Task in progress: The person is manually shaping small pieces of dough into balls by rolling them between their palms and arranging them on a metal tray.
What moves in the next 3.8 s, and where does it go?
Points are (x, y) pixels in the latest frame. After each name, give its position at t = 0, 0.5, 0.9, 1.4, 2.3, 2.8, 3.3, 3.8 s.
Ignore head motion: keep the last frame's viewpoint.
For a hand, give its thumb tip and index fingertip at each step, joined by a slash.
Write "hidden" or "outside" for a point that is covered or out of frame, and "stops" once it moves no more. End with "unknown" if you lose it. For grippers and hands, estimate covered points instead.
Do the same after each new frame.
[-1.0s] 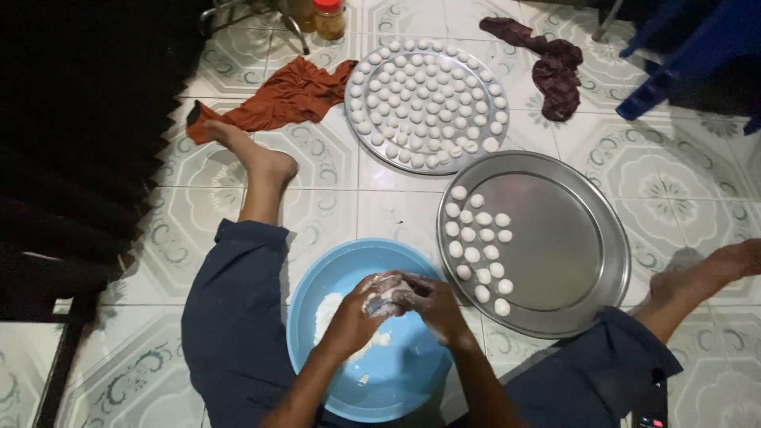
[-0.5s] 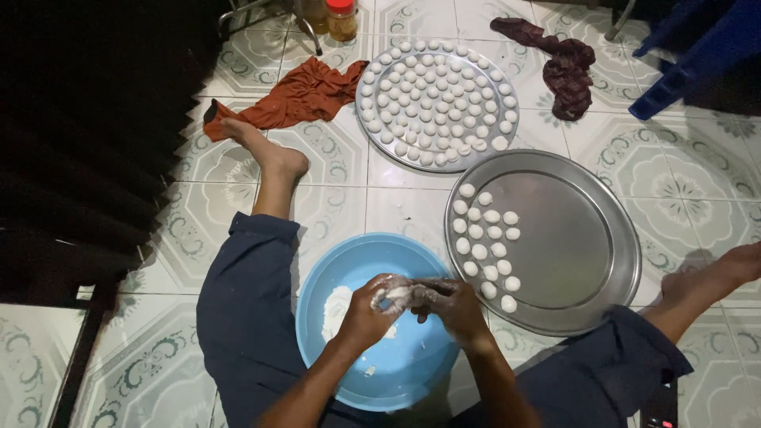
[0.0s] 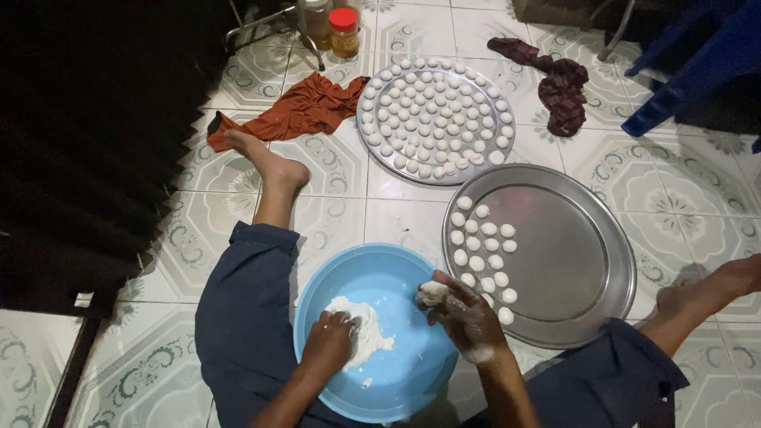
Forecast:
small piece of white dough: (433, 291) (418, 312) (415, 316) (440, 295) (358, 301) (368, 296) (381, 270) (365, 278)
blue plastic basin: (378, 332) (378, 332) (378, 332) (378, 332) (377, 326) (378, 298) (392, 272) (391, 254)
left hand: (349, 336)/(357, 317) (408, 332)/(414, 308) (403, 330)/(405, 313) (360, 325)/(362, 317) (364, 304)/(371, 277) (356, 266)/(372, 271) (367, 236)/(386, 243) (348, 242)/(368, 246)
right hand: (448, 298)/(435, 277) (438, 309)/(425, 296) (415, 329)/(412, 314) (454, 308)/(440, 284) (408, 396)/(400, 369) (424, 369)/(421, 364) (434, 344)/(430, 335) (413, 323)/(411, 316)

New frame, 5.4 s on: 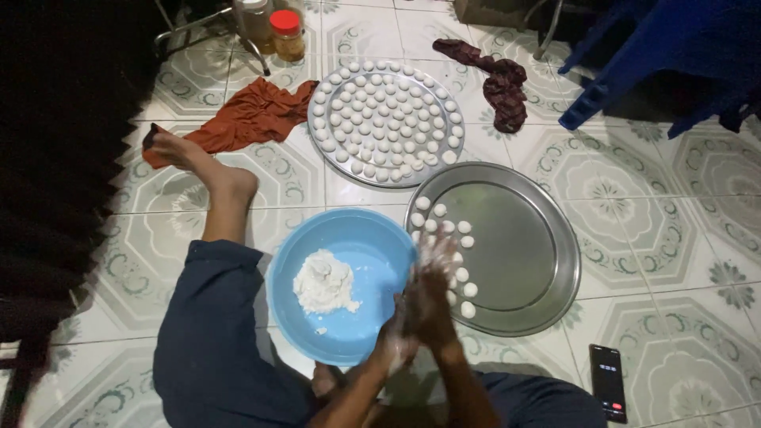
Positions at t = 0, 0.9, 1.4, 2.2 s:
left hand: (403, 310)/(406, 285) (152, 151)/(162, 168) (192, 156)/(210, 185) (179, 177)/(191, 186)
right hand: (393, 298)/(408, 271) (391, 290)/(411, 259) (411, 299)/(424, 265) (422, 328)/(425, 289)

